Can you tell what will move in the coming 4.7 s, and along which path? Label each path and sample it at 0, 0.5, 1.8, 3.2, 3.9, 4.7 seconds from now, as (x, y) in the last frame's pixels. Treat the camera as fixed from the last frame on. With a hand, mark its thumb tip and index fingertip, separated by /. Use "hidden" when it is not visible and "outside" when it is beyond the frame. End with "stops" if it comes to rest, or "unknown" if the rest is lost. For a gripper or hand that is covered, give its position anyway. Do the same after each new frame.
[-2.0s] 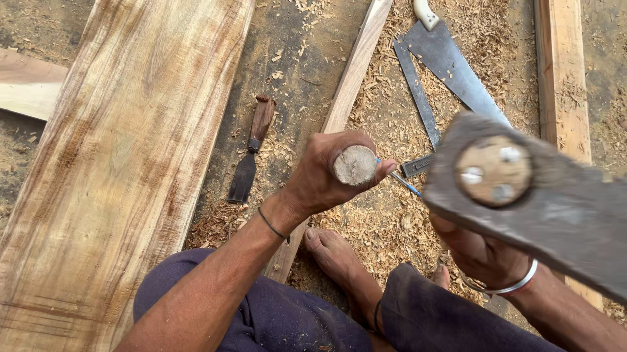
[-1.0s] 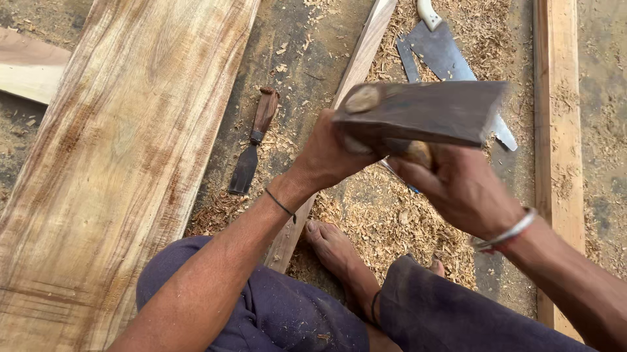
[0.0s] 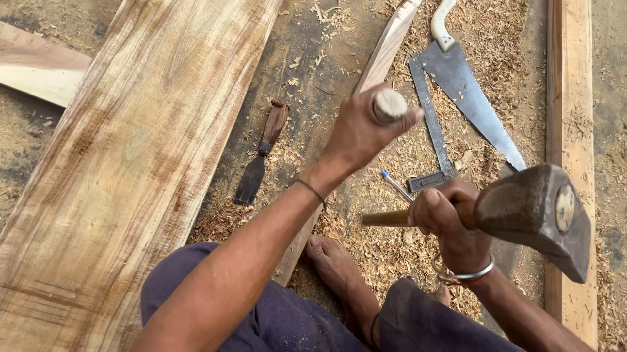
chisel with round worn wooden handle: (388, 106) (350, 102) (354, 142) (368, 194) (356, 117) (359, 135)
adze hammer with wooden handle: (505, 211) (517, 208) (426, 161) (463, 178) (518, 220) (553, 185)
left hand: (416, 103)/(399, 111) (381, 102)/(369, 110) (399, 151)/(385, 142) (405, 191)/(388, 185) (392, 126)/(371, 139) (392, 138)/(374, 143)
right hand: (436, 191)/(440, 210) (450, 192)/(453, 213) (416, 198)/(428, 219) (427, 204)/(431, 218) (441, 203)/(445, 226) (314, 224)/(309, 232)

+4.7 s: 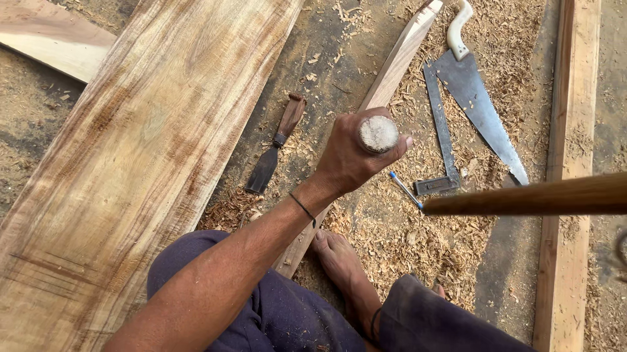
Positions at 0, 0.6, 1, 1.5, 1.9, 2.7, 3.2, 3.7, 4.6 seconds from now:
chisel with round worn wooden handle: (377, 134) (391, 133) (390, 142) (389, 154) (386, 155) (417, 137) (399, 137) (388, 145) (347, 157)
adze hammer with wooden handle: (558, 198) (510, 241) (512, 247) (562, 220) (535, 260) (518, 235) (542, 228) (535, 232) hidden
left hand: (410, 140)/(391, 143) (427, 138)/(404, 142) (424, 152)/(399, 157) (420, 172)/(398, 168) (417, 176)/(394, 171) (459, 147)/(428, 150) (427, 148)/(410, 150) (419, 152)/(402, 151) (379, 164)/(370, 166)
right hand: (321, 219)/(314, 228) (444, 211)/(445, 231) (445, 224)/(443, 241) (320, 222)/(312, 233) (327, 231)/(317, 236) (450, 203)/(450, 223) (472, 196)/(473, 220) (471, 204)/(472, 229) outside

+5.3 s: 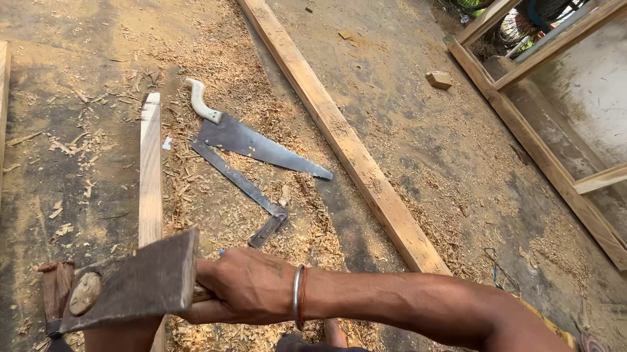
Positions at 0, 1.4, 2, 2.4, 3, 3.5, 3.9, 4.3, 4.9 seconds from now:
chisel with round worn wooden handle: hidden (114, 291) (117, 298) (127, 285) (124, 288) (100, 287) (116, 299) (109, 295) (102, 272)
adze hammer with wooden handle: (137, 286) (290, 249) (174, 248) (284, 113) (223, 146) (227, 281) (286, 270) (292, 264) (331, 225)
left hand: (170, 279)/(156, 273) (163, 268)/(149, 279) (170, 275)/(159, 259) (169, 268)/(159, 278) (167, 268)/(157, 275) (164, 268)/(152, 255) (164, 271)/(153, 287) (158, 266)/(148, 280) (149, 247)/(139, 266)
right hand: (179, 320)/(185, 298) (239, 263)/(251, 275) (209, 278)/(214, 266) (205, 210)/(210, 224) (177, 250)/(187, 247) (205, 322)/(211, 315) (225, 285)/(245, 292) (226, 278)/(241, 287) outside

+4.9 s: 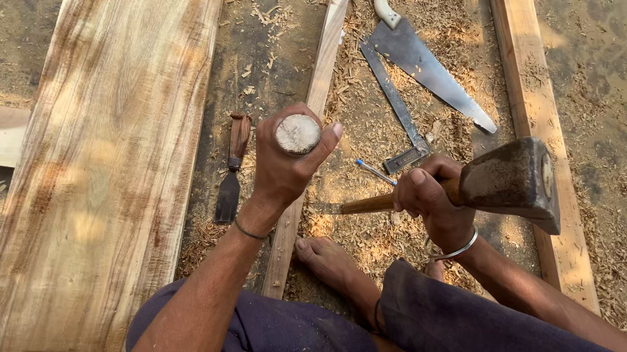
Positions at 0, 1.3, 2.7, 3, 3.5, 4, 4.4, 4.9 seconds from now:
chisel with round worn wooden handle: (297, 134) (295, 129) (323, 129) (316, 140) (327, 147) (333, 147) (332, 147) (347, 213)
adze hammer with wooden handle: (482, 184) (484, 188) (486, 188) (394, 125) (417, 118) (520, 96) (398, 129) (483, 193)
left hand: (339, 127)/(323, 141) (337, 124)/(320, 139) (360, 131)/(341, 144) (364, 135)/(346, 134) (364, 157)/(345, 152) (365, 158)/(346, 157) (359, 151)/(349, 141) (372, 198)/(355, 200)
right hand: (302, 243)/(303, 257) (300, 242)/(305, 260) (305, 242)/(306, 248) (307, 240)/(306, 243) (315, 210)/(323, 215) (295, 235)/(295, 243) (393, 178)/(404, 189) (417, 185)/(425, 202)

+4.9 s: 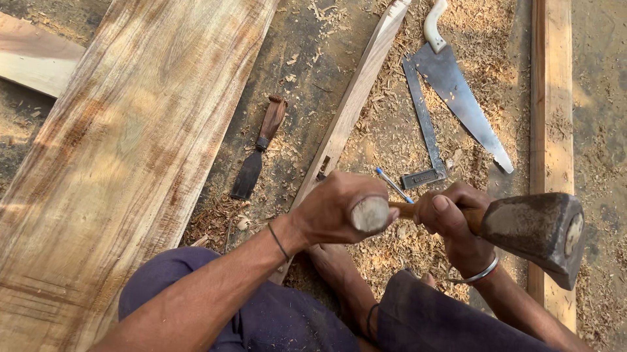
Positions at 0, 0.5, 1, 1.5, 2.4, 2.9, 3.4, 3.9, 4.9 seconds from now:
chisel with round worn wooden handle: (369, 214) (343, 115) (348, 123) (360, 134) (368, 138) (346, 147) (343, 150) (371, 219) (339, 129)
adze hammer with wooden handle: (505, 223) (519, 220) (523, 223) (528, 189) (435, 120) (405, 134) (402, 137) (498, 214) (520, 217)
left hand: (397, 204)/(379, 203) (380, 122)/(362, 130) (386, 132)/(370, 138) (390, 133)/(377, 138) (398, 149)/(387, 138) (389, 150)/(377, 136) (385, 157)/(371, 154) (423, 200)/(401, 194) (379, 129)/(363, 137)
right hand: (441, 203)/(443, 221) (455, 197)/(455, 218) (459, 198)/(459, 220) (531, 164)/(514, 181) (317, 238)/(313, 239) (399, 177)/(400, 190) (408, 170)/(425, 188) (432, 190)/(436, 211) (454, 188)/(456, 212)

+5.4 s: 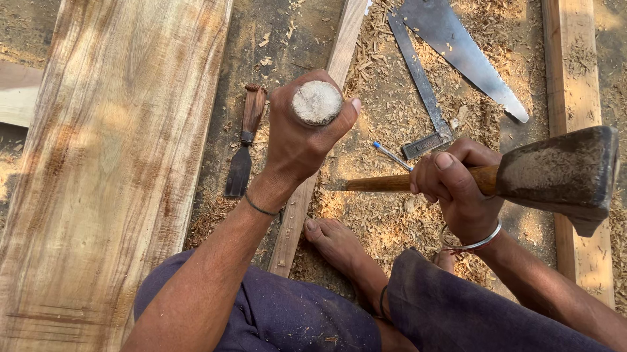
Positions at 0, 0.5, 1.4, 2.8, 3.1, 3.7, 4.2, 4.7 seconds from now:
chisel with round worn wooden handle: (316, 103) (341, 111) (339, 113) (342, 124) (348, 127) (349, 125) (344, 125) (352, 149)
adze hammer with wooden handle: (522, 177) (522, 180) (524, 181) (443, 90) (574, 53) (533, 104) (442, 124) (526, 173)
left hand: (356, 105)/(342, 117) (376, 112)/(361, 122) (379, 115)/(361, 126) (382, 129)/(367, 123) (381, 134)/(366, 130) (379, 129)/(359, 137) (382, 121)/(369, 118) (383, 153)/(366, 152)
right hand: (444, 156)/(451, 183) (443, 161)/(450, 187) (307, 220)/(311, 234) (453, 123)/(412, 139) (304, 213)/(305, 215) (450, 96)/(447, 118) (411, 163)/(416, 172) (445, 156)/(449, 183)

